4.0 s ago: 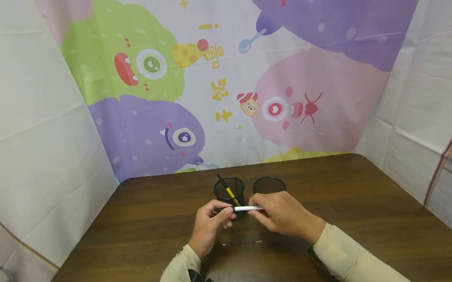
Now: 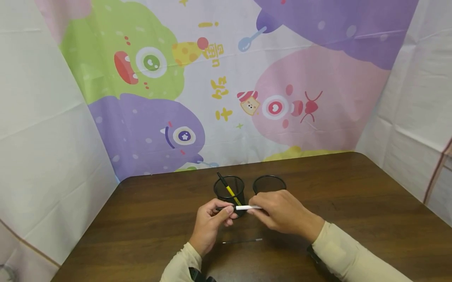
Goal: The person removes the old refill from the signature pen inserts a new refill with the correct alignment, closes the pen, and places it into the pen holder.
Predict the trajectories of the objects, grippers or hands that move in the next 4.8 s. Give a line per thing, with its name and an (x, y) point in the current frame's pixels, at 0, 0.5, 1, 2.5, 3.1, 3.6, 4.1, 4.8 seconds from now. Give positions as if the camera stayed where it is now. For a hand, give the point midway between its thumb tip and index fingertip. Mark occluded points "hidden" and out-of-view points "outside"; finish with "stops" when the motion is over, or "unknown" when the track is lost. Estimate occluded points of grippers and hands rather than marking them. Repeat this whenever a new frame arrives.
white pen with black ends: (243, 208) (243, 207) (244, 206) (242, 210) (240, 216) (238, 221) (235, 219) (232, 221)
right hand: (247, 207) (247, 207) (248, 208) (246, 210) (248, 212) (251, 210) (251, 210) (257, 207)

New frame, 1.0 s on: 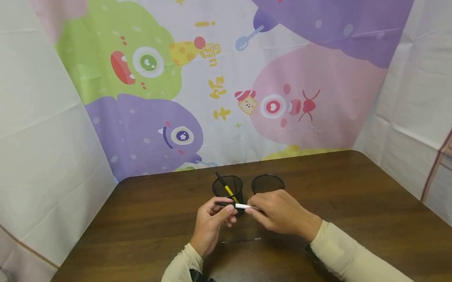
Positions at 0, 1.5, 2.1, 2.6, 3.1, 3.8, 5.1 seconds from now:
white pen with black ends: (242, 206) (240, 209) (238, 216) (237, 220) (234, 218) (230, 220) (225, 203)
left hand: (231, 201) (230, 202) (227, 202) (227, 203) (228, 201) (228, 198) (223, 187)
right hand: (246, 207) (245, 209) (247, 212) (249, 210) (249, 210) (256, 206) (252, 213)

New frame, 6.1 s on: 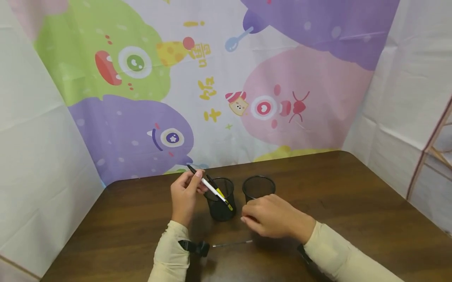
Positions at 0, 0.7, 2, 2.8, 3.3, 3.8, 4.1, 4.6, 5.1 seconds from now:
white pen with black ends: (208, 185) (200, 180) (206, 185) (209, 189) (213, 190) (214, 193) (215, 193) (217, 196) (216, 197)
left hand: (202, 170) (192, 170) (199, 174) (201, 174) (206, 176) (206, 177) (209, 178) (212, 181) (208, 176)

